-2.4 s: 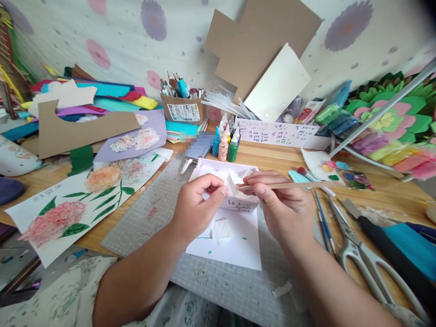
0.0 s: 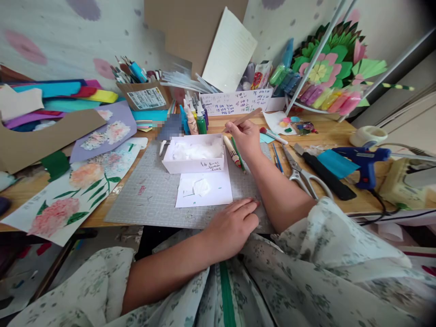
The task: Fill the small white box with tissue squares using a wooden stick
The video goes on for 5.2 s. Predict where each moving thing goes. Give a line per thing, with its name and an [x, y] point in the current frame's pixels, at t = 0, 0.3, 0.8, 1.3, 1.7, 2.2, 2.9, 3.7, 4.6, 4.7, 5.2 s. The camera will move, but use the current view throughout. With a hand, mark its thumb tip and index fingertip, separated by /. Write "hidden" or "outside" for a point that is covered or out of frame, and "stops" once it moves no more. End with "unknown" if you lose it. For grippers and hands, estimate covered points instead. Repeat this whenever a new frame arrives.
thin wooden stick: [243, 120] [244, 119] [240, 123] [247, 103] [245, 106] [238, 122] [234, 119] [222, 131] [224, 133] stops
left hand: [251, 222]/[253, 225] [275, 256]/[266, 260] [237, 226]/[239, 225] [243, 222]/[244, 219] [245, 219]/[244, 215] [205, 185]/[208, 176] [195, 138]/[194, 139] [190, 136]/[193, 147] [191, 136]/[193, 148] [191, 136]/[194, 149] [193, 137]/[194, 152]
right hand: [227, 123]/[227, 128] [227, 122]/[227, 127] [226, 124]/[226, 128] [223, 108]/[223, 113] [225, 108]/[225, 113] [225, 123]/[225, 128] [217, 124]/[214, 125] [204, 142]/[196, 131] [202, 143]/[191, 133] [203, 144]/[191, 134] [202, 144]/[193, 136]

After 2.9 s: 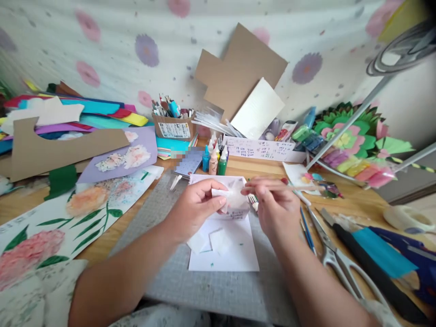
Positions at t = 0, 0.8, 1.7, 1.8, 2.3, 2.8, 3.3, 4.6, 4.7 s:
thin wooden stick: [281, 188] [275, 210] [277, 213] [278, 215] [280, 215] [284, 212] [271, 221] [274, 203] [274, 203]
layered white tissue squares: [220, 197] [218, 199] [219, 199] [219, 199] [220, 201] [220, 203] [219, 206] stops
left hand: [230, 197]/[228, 196] [225, 194]/[226, 207] [226, 195]/[224, 207] [227, 195]/[225, 208] [229, 198]/[224, 212] [215, 196]/[212, 197] [216, 198]/[217, 206] [223, 196]/[219, 204] [223, 196]/[220, 204]
right hand: [257, 186]/[254, 188] [242, 209]/[239, 199] [239, 208]/[233, 199] [239, 209]/[233, 201] [239, 210]/[235, 203] [243, 208]/[238, 203] [231, 213]/[226, 209] [238, 204]/[234, 199] [238, 204]/[233, 199]

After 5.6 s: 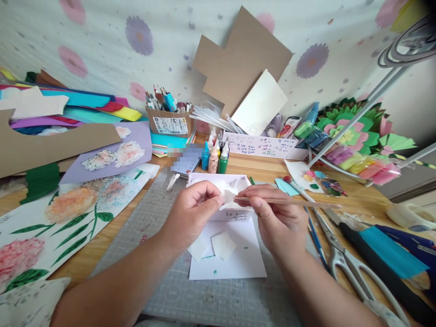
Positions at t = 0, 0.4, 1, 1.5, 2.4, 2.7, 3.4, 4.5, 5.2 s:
thin wooden stick: [287, 202] [303, 187] [287, 205] [281, 202] [288, 193] [297, 188] [291, 208] [299, 211] [297, 213]
layered white tissue squares: [228, 199] [202, 194] [226, 206] [227, 206] [220, 195] [221, 198] [221, 206] stops
left hand: [224, 198]/[220, 207] [206, 190]/[207, 192] [228, 199]/[226, 208] [226, 199]/[224, 211] [217, 195]/[215, 203] [208, 194]/[209, 200] [232, 200]/[227, 210] [232, 202]/[229, 211] [230, 202]/[230, 212]
right hand: [250, 202]/[247, 198] [272, 182]/[269, 183] [245, 205]/[243, 201] [247, 204]/[245, 201] [257, 191]/[253, 192] [270, 182]/[267, 184] [256, 208]/[256, 205] [252, 209]/[255, 206] [250, 212]/[250, 206]

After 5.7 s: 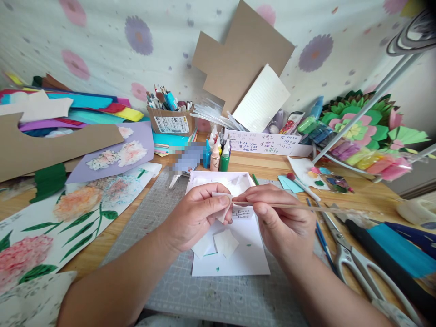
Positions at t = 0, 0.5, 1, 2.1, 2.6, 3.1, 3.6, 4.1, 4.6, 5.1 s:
thin wooden stick: [300, 207] [299, 207] [299, 208] [299, 208] [299, 209] [303, 205] [283, 195] [269, 183] [283, 171] [286, 174]
layered white tissue squares: [222, 204] [222, 205] [222, 205] [222, 204] [223, 206] [229, 201] [228, 195] [210, 189] hidden hidden
left hand: [232, 198]/[231, 207] [232, 197]/[229, 209] [233, 197]/[230, 209] [233, 196]/[228, 207] [234, 198]/[229, 210] [226, 191]/[219, 196] [224, 195]/[221, 203] [204, 185]/[203, 188] [220, 250]/[227, 244] [226, 230]/[227, 236]
right hand: [252, 206]/[254, 201] [253, 207]/[252, 204] [253, 207]/[251, 202] [250, 208]/[248, 205] [252, 207]/[251, 203] [253, 201]/[251, 200] [248, 196]/[244, 193] [248, 181]/[246, 185] [261, 171]/[257, 173] [262, 172]/[259, 175]

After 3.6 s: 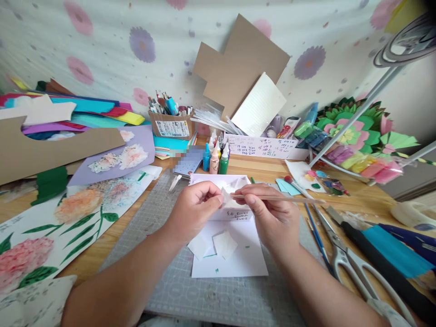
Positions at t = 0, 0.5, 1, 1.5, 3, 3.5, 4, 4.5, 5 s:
thin wooden stick: [279, 197] [266, 185] [280, 174] [282, 177] [300, 206] [301, 206] [283, 220] [279, 219] [279, 215]
layered white tissue squares: [227, 197] [210, 191] hidden hidden hidden hidden hidden hidden hidden
layered white tissue squares: hidden hidden hidden [222, 237] [220, 199] [221, 197] [220, 193] stops
left hand: [224, 197]/[220, 205] [204, 188]/[203, 191] [219, 251]/[226, 246] [225, 232]/[226, 237] [231, 197]/[225, 204] [230, 194]/[226, 201] [227, 189]/[226, 192] [227, 190]/[223, 194] [229, 190]/[230, 192]
right hand: [246, 198]/[242, 195] [246, 184]/[244, 188] [259, 174]/[255, 176] [260, 175]/[257, 178] [249, 206]/[249, 201] [251, 205]/[250, 202] [237, 214]/[232, 209] [236, 213]/[229, 209] [239, 208]/[234, 205]

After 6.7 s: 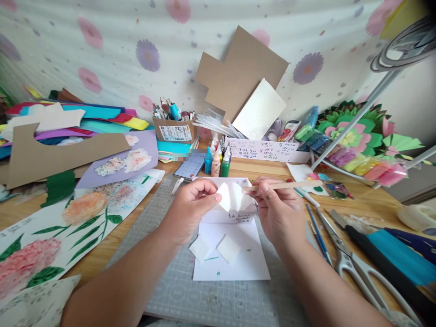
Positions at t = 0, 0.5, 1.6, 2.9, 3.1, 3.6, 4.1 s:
thin wooden stick: [285, 185] [269, 185] [270, 184] [287, 205] [284, 205] [279, 204] [279, 205]
layered white tissue squares: [225, 196] [212, 194] [216, 198] [222, 212] stops
left hand: [224, 194]/[217, 200] [215, 188]/[207, 198] [211, 189]/[210, 201] [235, 202]/[218, 200] stops
right hand: [261, 184]/[259, 186] [246, 188]/[243, 192] [249, 183]/[246, 187] [247, 206]/[242, 203] [246, 205]/[240, 206] [249, 206]/[245, 204] [246, 207]/[242, 206]

